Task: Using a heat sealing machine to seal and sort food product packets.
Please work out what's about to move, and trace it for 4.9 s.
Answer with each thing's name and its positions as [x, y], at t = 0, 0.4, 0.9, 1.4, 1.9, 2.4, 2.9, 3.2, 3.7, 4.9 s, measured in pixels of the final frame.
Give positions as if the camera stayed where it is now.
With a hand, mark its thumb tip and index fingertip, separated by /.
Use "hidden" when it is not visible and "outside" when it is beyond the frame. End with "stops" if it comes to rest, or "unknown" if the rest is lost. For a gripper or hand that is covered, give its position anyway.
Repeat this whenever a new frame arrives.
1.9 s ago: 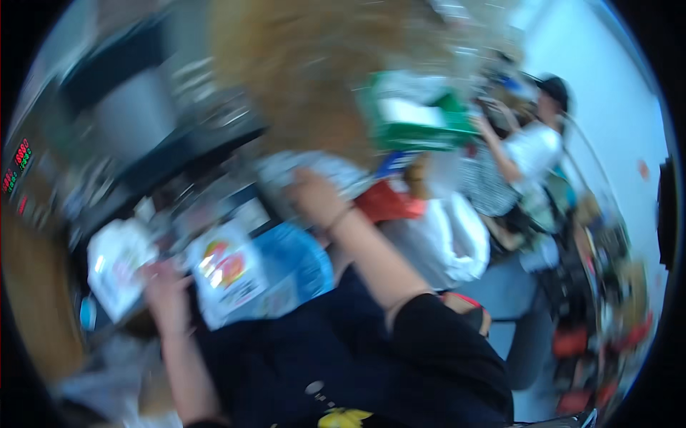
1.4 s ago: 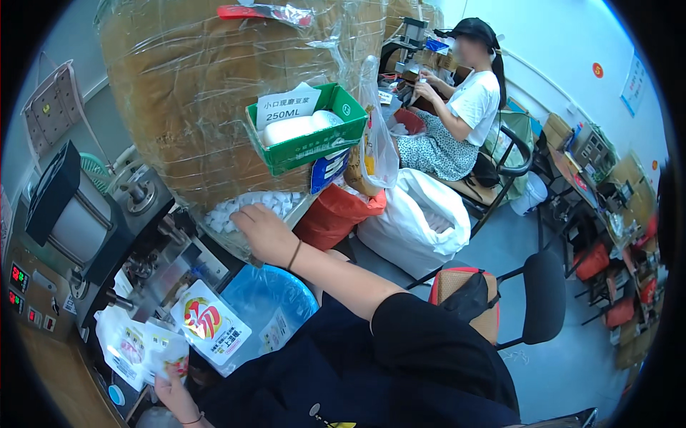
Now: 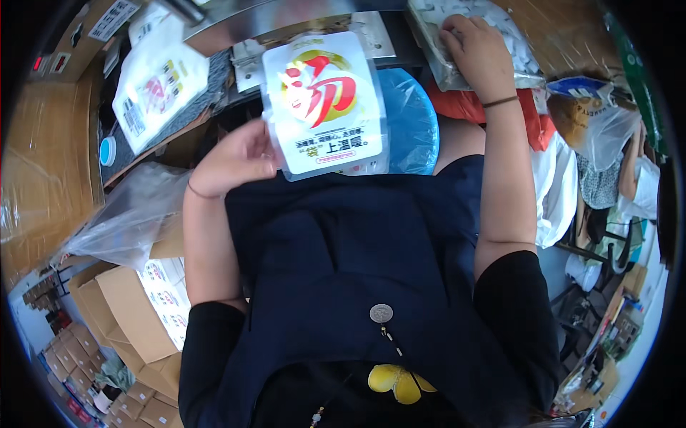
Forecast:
bunch of spouted soup pouches: hidden hidden hidden [366, 202] [397, 155] [446, 120] [524, 108] [385, 153] hidden hidden
printed white soup pouch: hidden hidden hidden hidden hidden hidden [319, 159] [344, 202] [386, 221] [370, 194]
white plastic spout: hidden hidden hidden hidden hidden hidden hidden hidden [456, 41] [380, 114]
left hand: [279, 156]/[288, 128] [355, 179]/[349, 149] [373, 172]/[377, 151] [340, 227]/[345, 222] [295, 154]/[278, 125] [304, 148]/[303, 136] [296, 167]/[297, 131] [316, 230]/[302, 187] [347, 234]/[361, 223] [363, 186]/[376, 181]
right hand: [447, 33]/[451, 28] [449, 32]/[454, 33] [449, 30]/[454, 34] [463, 69]/[473, 53] [415, 176]/[405, 162] [457, 157]/[441, 130] [531, 171]/[531, 106] [414, 174]/[403, 159] [460, 45]/[463, 32] [390, 98]/[385, 83]

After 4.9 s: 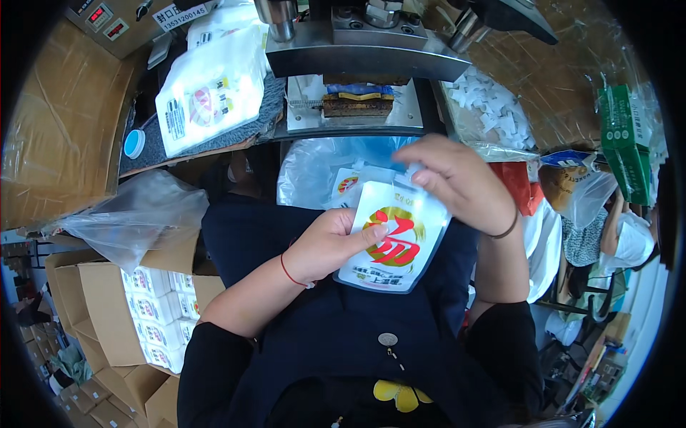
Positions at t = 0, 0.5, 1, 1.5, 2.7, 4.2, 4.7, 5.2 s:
printed white soup pouch: [391, 238] [359, 159] [361, 151] hidden hidden hidden hidden hidden
printed white soup pouch: [208, 105] [208, 105] [268, 149] [387, 226] [385, 158] hidden hidden hidden
printed white soup pouch: hidden hidden [205, 105] [205, 105] [348, 188] [372, 151] hidden hidden
printed white soup pouch: hidden hidden hidden hidden [210, 111] [311, 170] [391, 217] [368, 161]
white plastic spout: hidden hidden hidden [405, 169] [363, 108] hidden hidden hidden
white plastic spout: hidden hidden hidden hidden hidden [440, 133] [408, 147] hidden
left hand: [385, 231]/[393, 228] [348, 144]/[345, 131] [263, 161]/[264, 149] [383, 215]/[389, 214] [340, 193]/[331, 190] [309, 172]/[306, 174] [388, 221]/[397, 210] [280, 113]/[257, 94]
right hand: [423, 161]/[418, 148] [479, 124]/[477, 110] [444, 157]/[444, 146] [416, 151]/[410, 143] [428, 152]/[434, 127] [459, 129]/[453, 119] [446, 134]/[434, 118] [474, 122]/[472, 108]

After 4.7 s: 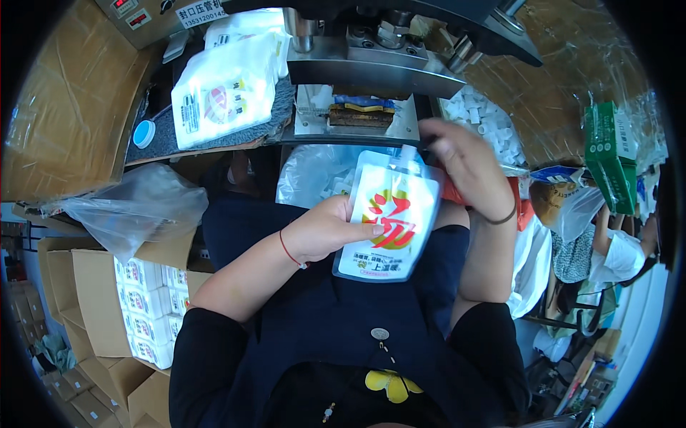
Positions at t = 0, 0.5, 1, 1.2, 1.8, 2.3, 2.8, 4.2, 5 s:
printed white soup pouch: [388, 217] [370, 166] [370, 166] hidden hidden hidden hidden hidden hidden
printed white soup pouch: [221, 103] [221, 103] [337, 172] [377, 207] [374, 163] [348, 160] hidden hidden hidden
printed white soup pouch: hidden hidden [226, 98] [226, 98] [226, 98] [236, 123] [400, 225] [409, 167] hidden
printed white soup pouch: hidden hidden hidden hidden hidden hidden [235, 101] [352, 189] [359, 162]
white plastic spout: hidden hidden [414, 144] [398, 152] hidden hidden hidden hidden hidden
left hand: [384, 223]/[393, 216] [290, 118]/[269, 98] [333, 181]/[329, 179] [370, 203]/[374, 204] [348, 141]/[349, 129] [218, 141]/[223, 129] [380, 204]/[387, 210] [335, 193]/[333, 189] [315, 133]/[303, 120]
right hand: [442, 146]/[432, 132] [469, 139]/[468, 125] [408, 147]/[407, 137] [407, 149]/[403, 143] [466, 139]/[462, 121] [453, 130]/[460, 123] [422, 155]/[417, 153] [425, 150]/[416, 137] [462, 137]/[464, 132]

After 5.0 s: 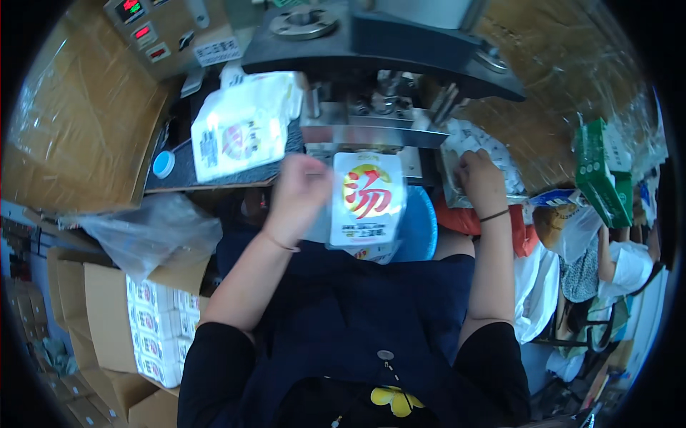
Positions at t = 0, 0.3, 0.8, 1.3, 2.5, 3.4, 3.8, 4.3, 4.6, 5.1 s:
printed white soup pouch: [238, 139] [269, 174] [366, 234] [390, 248] [347, 197] hidden hidden hidden hidden hidden
printed white soup pouch: hidden hidden [252, 138] [252, 138] [260, 173] [392, 258] [376, 201] [398, 202] [398, 202] hidden
printed white soup pouch: hidden hidden hidden hidden hidden [244, 135] [244, 135] [253, 165] [321, 202] [392, 249]
white plastic spout: hidden hidden [499, 165] [414, 198] hidden hidden hidden hidden hidden hidden
white plastic spout: hidden hidden hidden hidden hidden [412, 210] [378, 147] hidden hidden hidden
white plastic spout: hidden hidden hidden hidden hidden hidden hidden [486, 171] [459, 180] [406, 197]
left hand: [326, 172]/[315, 160] [269, 189]/[273, 164] [358, 231]/[356, 233] [381, 246]/[379, 250] [257, 185]/[256, 170] [391, 258]/[396, 253] [372, 205]/[380, 193] [257, 196]/[262, 165] [315, 203]/[315, 201] [383, 257]/[392, 249]
right hand: [464, 171]/[467, 166] [468, 181]/[470, 172] [498, 165]/[499, 154] [427, 192]/[425, 192] [464, 167]/[470, 161] [416, 196]/[410, 194] [468, 174]/[465, 159] [487, 173]/[488, 167] [403, 208]/[399, 204] [420, 187]/[415, 176]

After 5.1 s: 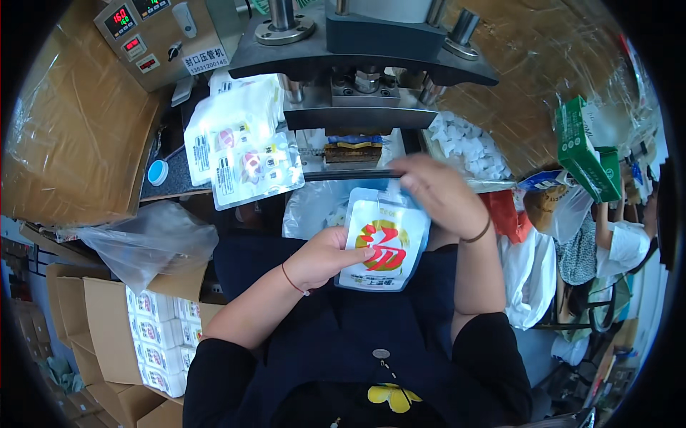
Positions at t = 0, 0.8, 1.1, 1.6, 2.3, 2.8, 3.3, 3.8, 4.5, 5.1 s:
printed white soup pouch: [383, 241] [355, 194] [355, 194] [355, 194] hidden hidden hidden hidden hidden hidden
printed white soup pouch: [256, 169] [256, 169] [256, 169] [244, 265] [340, 243] [384, 268] [288, 207] [313, 295] [331, 282] [353, 241]
white plastic spout: hidden hidden hidden hidden [391, 202] hidden hidden hidden hidden [415, 210]
left hand: [375, 250]/[384, 242] [292, 233]/[297, 201] [237, 225]/[210, 194] [233, 292]/[235, 259] [328, 252]/[326, 253] [375, 259]/[386, 260] [268, 221]/[271, 213] [302, 295]/[296, 297] [313, 287]/[321, 279] [351, 251]/[345, 249]
right hand: [405, 179]/[400, 169] [459, 153]/[464, 139] [457, 150]/[460, 138] [461, 150]/[463, 138] [390, 207]/[387, 199] [396, 205]/[394, 202] [405, 240]/[401, 234] [339, 263]/[328, 254] [326, 252]/[319, 246] [415, 217]/[417, 202]

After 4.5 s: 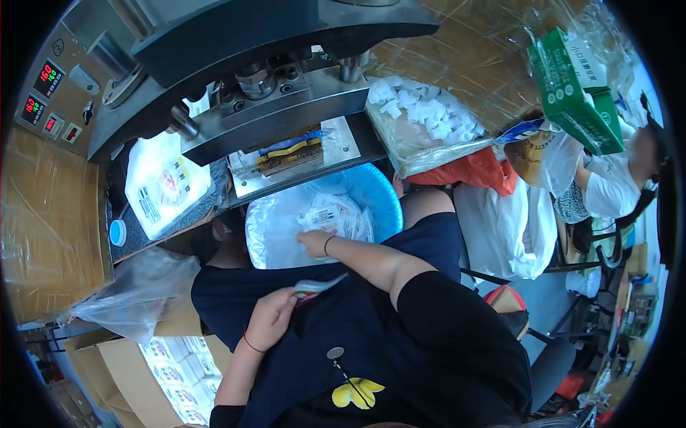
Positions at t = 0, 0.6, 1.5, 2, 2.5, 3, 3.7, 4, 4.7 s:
printed white soup pouch: [316, 287] [326, 240] [335, 213] [309, 220] stops
printed white soup pouch: [168, 187] [168, 187] [168, 187] [168, 187] [168, 187] [168, 187] [170, 187] [209, 216] [349, 248]
white plastic spout: hidden [382, 192] [312, 142] [302, 138] [291, 135] hidden hidden hidden hidden
white plastic spout: hidden hidden hidden hidden hidden hidden hidden [402, 133] [357, 194]
left hand: [295, 303]/[301, 292] [318, 261]/[313, 259] [311, 221]/[320, 207] [261, 210]/[266, 207] [287, 293]/[284, 287] [289, 282]/[271, 269] [221, 228]/[190, 195] [202, 227]/[208, 219] [346, 255]/[357, 248]
right hand: [307, 250]/[299, 245] [376, 211]/[375, 192] [410, 130]/[412, 123] [377, 249]/[376, 238] [381, 280]/[377, 270] [373, 277]/[382, 272] [393, 115]/[386, 101] [400, 130]/[400, 118] [355, 186]/[355, 181]

